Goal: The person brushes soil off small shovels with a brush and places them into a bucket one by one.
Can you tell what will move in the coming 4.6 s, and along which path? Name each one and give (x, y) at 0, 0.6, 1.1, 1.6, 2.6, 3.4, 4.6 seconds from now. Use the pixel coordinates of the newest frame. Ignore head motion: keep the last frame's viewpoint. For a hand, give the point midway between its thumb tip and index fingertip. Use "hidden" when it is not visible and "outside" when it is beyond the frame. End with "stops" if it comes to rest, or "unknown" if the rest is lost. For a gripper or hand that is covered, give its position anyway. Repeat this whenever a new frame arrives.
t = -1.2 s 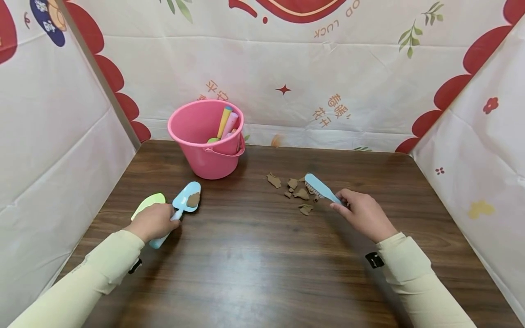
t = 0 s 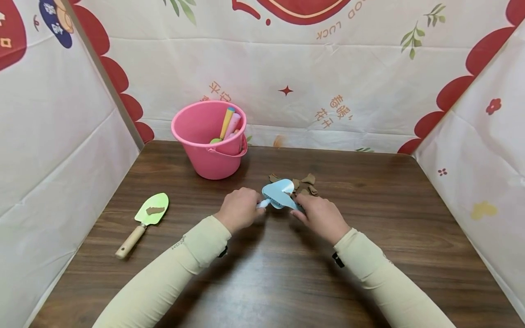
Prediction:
light blue brush: (283, 199) (285, 199) (286, 197) (289, 196) (279, 199) (301, 182) (282, 195)
right hand: (303, 211) (304, 210) (305, 208) (308, 206) (302, 210) (318, 195) (303, 207)

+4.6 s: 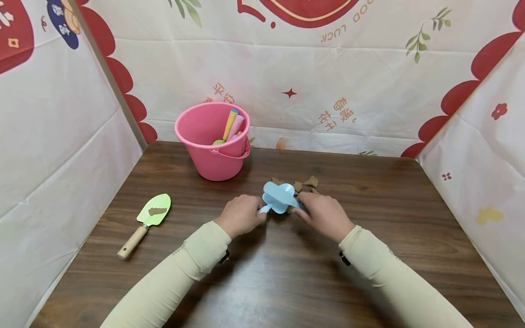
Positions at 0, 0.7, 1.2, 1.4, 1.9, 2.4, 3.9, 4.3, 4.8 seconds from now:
light blue plastic shovel: (273, 203) (277, 201) (277, 201) (279, 202) (274, 183) (270, 184) (271, 192) stops
light blue brush: (285, 198) (302, 184) (288, 199) (296, 189) (320, 178) (308, 176) (290, 188) (292, 188) (296, 179)
left hand: (268, 216) (270, 216) (272, 214) (272, 215) (271, 196) (270, 196) (271, 204) stops
right hand: (306, 210) (319, 200) (308, 211) (317, 202) (337, 191) (327, 191) (309, 200) (311, 200) (313, 193)

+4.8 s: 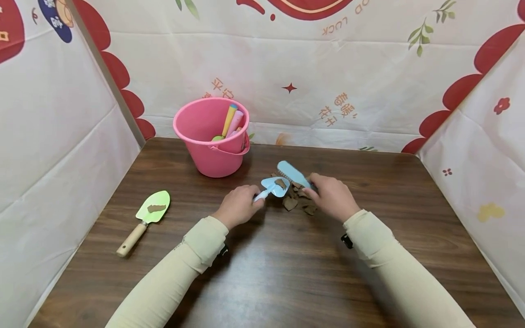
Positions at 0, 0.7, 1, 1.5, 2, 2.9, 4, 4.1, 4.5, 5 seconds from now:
light blue plastic shovel: (272, 189) (272, 188) (274, 187) (270, 190) (273, 187) (273, 187) (248, 158) (224, 125) (193, 131) hidden
light blue brush: (296, 176) (297, 181) (305, 176) (287, 186) (300, 177) (297, 180) (307, 182) (304, 182) (298, 183) (302, 186)
left hand: (270, 200) (271, 200) (271, 200) (271, 200) (271, 200) (271, 200) (243, 167) (221, 137) (190, 129) (219, 133)
right hand: (314, 190) (315, 194) (321, 190) (307, 199) (317, 192) (315, 193) (325, 195) (322, 196) (316, 198) (320, 200)

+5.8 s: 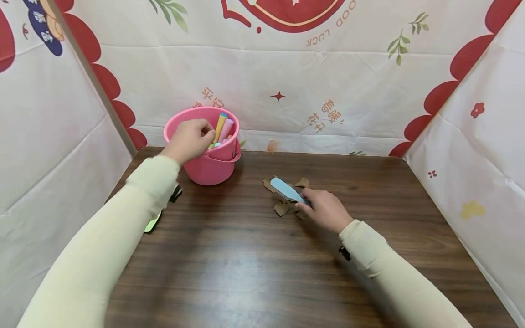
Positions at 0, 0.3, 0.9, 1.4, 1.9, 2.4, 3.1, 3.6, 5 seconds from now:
green shovel with wooden handle: (153, 223) (153, 223) (140, 225) (213, 202) (256, 191) (267, 199) (264, 201) (260, 204) (258, 202)
light blue brush: (290, 191) (297, 191) (297, 192) (292, 187) (284, 186) (278, 196) (281, 193) (283, 186) (275, 197)
left hand: (219, 137) (174, 189) (139, 241) (211, 220) (255, 207) (263, 211) (261, 215) (255, 216) (254, 215)
right hand: (307, 204) (314, 205) (316, 207) (312, 202) (303, 202) (297, 209) (302, 206) (302, 201) (296, 209)

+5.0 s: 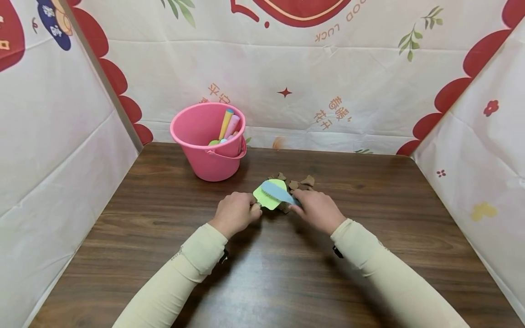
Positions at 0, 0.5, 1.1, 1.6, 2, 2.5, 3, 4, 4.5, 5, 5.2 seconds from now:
light blue brush: (281, 194) (291, 186) (297, 182) (279, 199) (298, 184) (299, 182) (300, 183) (276, 193) (293, 185) (278, 193) (280, 193)
right hand: (302, 206) (309, 199) (313, 196) (299, 210) (315, 197) (317, 195) (317, 196) (295, 207) (311, 197) (299, 206) (300, 206)

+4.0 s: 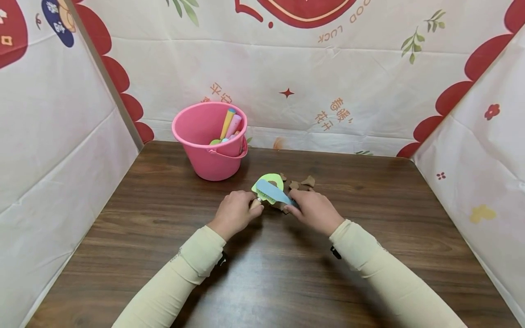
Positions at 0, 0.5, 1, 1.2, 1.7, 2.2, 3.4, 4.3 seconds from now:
light blue brush: (276, 193) (294, 186) (279, 193) (281, 193) (290, 185) (288, 188) (296, 184) (295, 185)
right hand: (296, 207) (311, 198) (300, 206) (300, 206) (307, 198) (306, 201) (313, 199) (312, 198)

